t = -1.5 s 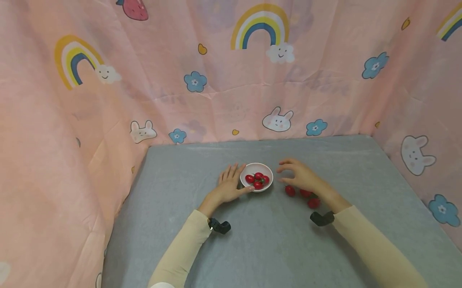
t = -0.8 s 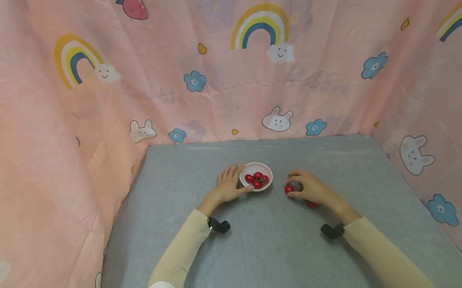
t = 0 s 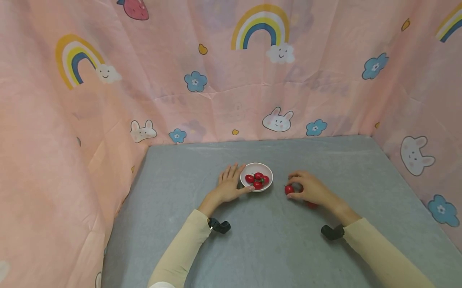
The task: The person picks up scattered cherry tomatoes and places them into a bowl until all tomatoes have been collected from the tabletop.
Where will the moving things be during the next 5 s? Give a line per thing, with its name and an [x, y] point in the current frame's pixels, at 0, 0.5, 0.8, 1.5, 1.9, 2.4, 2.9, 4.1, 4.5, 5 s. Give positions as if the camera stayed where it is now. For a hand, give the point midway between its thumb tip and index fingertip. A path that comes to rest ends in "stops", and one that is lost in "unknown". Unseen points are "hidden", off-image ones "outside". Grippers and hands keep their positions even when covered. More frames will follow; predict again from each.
red cherry tomato: [289, 190] [286, 180] [281, 172] [263, 168] [255, 170] stops
right hand: [293, 190] [290, 181] [285, 174] [267, 169] [260, 170] [257, 172] [262, 170] [307, 179] [312, 182] [311, 183]

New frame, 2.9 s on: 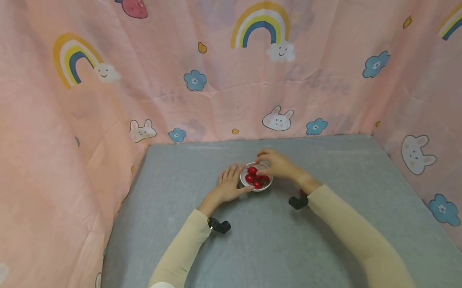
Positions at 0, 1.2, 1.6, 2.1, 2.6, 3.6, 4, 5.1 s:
red cherry tomato: hidden [305, 182] [305, 182] [306, 182] [306, 179] [279, 163] [266, 162] [263, 170]
right hand: [262, 169] [307, 178] [312, 181] [311, 182] [310, 179] [283, 165] [272, 164] [270, 169]

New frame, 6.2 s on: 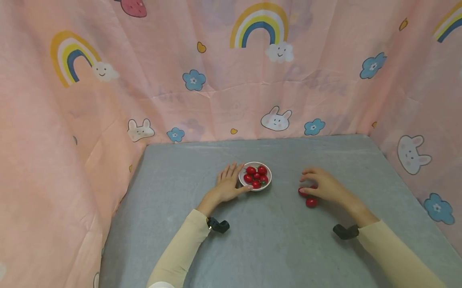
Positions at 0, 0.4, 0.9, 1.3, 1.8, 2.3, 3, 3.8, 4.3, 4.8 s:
red cherry tomato: [303, 192] [303, 191] [303, 191] [302, 189] [298, 183] [287, 176] [268, 172] [256, 173] [253, 175] [253, 176]
right hand: [306, 186] [307, 190] [308, 191] [307, 190] [303, 184] [292, 179] [273, 172] [260, 173] stops

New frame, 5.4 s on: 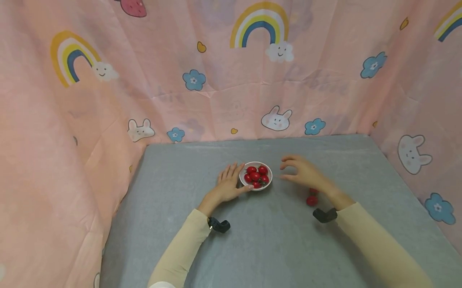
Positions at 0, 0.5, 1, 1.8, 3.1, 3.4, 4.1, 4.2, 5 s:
red cherry tomato: [313, 190] [313, 190] [314, 190] [317, 190] [315, 174] [310, 172] [287, 167] [284, 166] [268, 164]
right hand: [287, 174] [313, 183] [319, 189] [320, 190] [318, 176] [314, 174] [292, 170] [289, 170] [272, 165]

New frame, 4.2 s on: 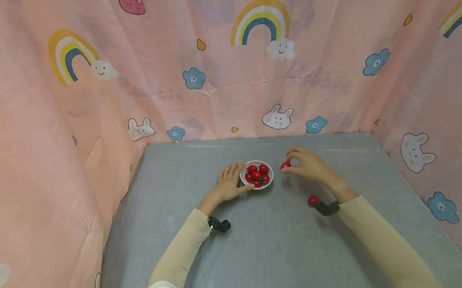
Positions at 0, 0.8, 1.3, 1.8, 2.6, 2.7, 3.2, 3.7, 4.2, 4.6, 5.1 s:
red cherry tomato: [285, 166] [269, 163] [267, 178] stops
red cherry tomato: [313, 201] [313, 201] [313, 201] [313, 201] [313, 201] [313, 201] [313, 201] [313, 201] [313, 200] [313, 200] [308, 191]
right hand: [291, 169] [273, 164] [270, 166] [272, 167] [297, 174] [301, 176] [312, 186] [317, 197] [317, 201] [317, 200] [311, 192]

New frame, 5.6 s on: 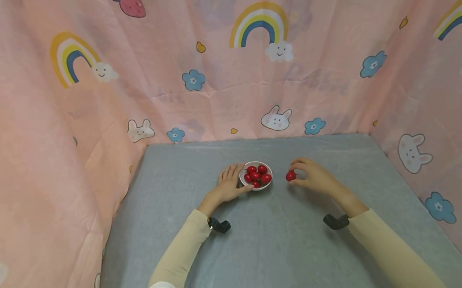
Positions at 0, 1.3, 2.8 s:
red cherry tomato: [291, 176] [254, 165] [256, 173]
right hand: [295, 178] [258, 167] [259, 168]

